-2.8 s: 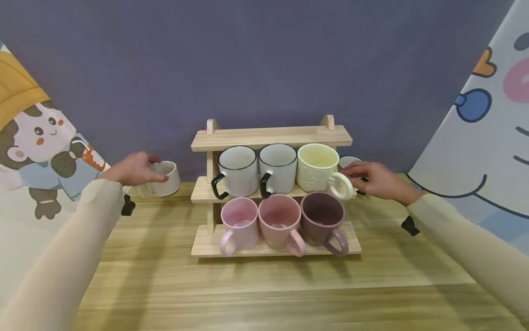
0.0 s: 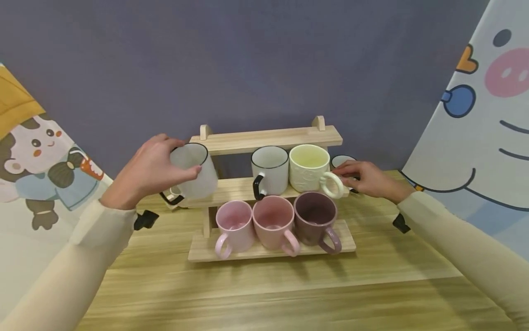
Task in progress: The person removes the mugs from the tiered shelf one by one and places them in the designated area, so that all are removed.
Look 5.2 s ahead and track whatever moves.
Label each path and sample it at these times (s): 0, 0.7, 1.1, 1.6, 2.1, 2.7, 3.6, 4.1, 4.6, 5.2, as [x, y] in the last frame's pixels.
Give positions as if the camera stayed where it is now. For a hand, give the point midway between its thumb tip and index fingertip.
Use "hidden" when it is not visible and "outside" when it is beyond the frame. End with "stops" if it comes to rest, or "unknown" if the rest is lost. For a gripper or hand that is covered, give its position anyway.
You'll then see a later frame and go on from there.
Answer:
white mug with black rim and handle: [193, 171] [157, 209] [172, 212] [176, 206] [178, 214] stops
white mug with black rim and handle: [270, 169] [270, 169] [270, 169] [270, 169] [270, 169] [270, 169] [250, 165] [179, 174] [160, 231] [167, 243]
left hand: [193, 157] [158, 199] [175, 206] [176, 202] [177, 190] [240, 161] [252, 152] [177, 162] [159, 221] [165, 235]

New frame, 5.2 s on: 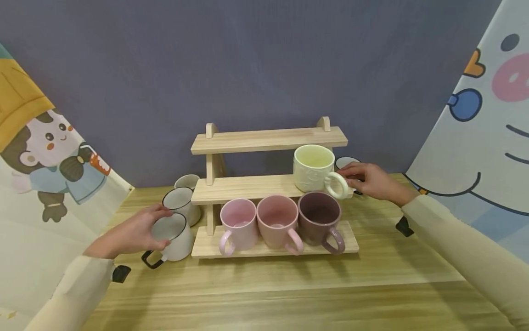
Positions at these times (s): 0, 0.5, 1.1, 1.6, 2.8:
pale yellow textured mug: [314, 168] [314, 168] [314, 168] [314, 168] [381, 162]
left hand: [171, 229] [168, 227] [200, 196] [206, 197] [205, 197]
right hand: [344, 178] [344, 178] [343, 178] [350, 160] [380, 153]

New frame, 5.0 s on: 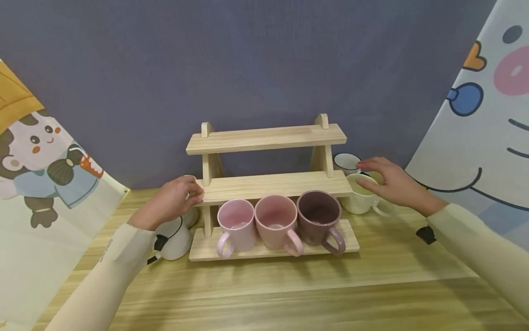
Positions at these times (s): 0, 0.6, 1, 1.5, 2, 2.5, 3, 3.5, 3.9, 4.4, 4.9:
dark purple mug: [318, 218] [318, 218] [318, 218] [340, 219] [382, 216] [383, 216] [384, 215] [384, 215] [380, 213] stops
right hand: [361, 175] [322, 210] [317, 212] [340, 215] [383, 212] [385, 211] [387, 208] [384, 207] [366, 188] [347, 183] [320, 192]

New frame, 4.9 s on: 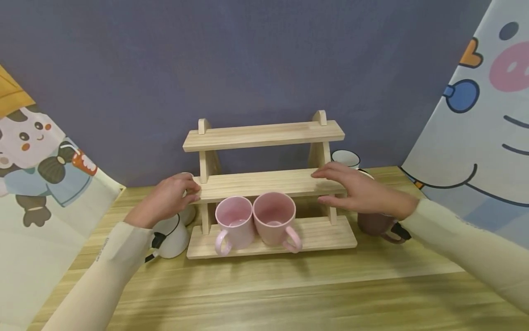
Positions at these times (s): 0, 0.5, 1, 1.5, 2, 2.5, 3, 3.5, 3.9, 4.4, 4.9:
salmon pink mug: [274, 218] [274, 218] [273, 218] [297, 223] [387, 244] [397, 251] [399, 251] [400, 250] stops
right hand: [318, 190] [275, 207] [267, 214] [292, 221] [382, 245] [396, 253] [399, 248] [402, 247] [403, 245] [393, 226] [347, 180]

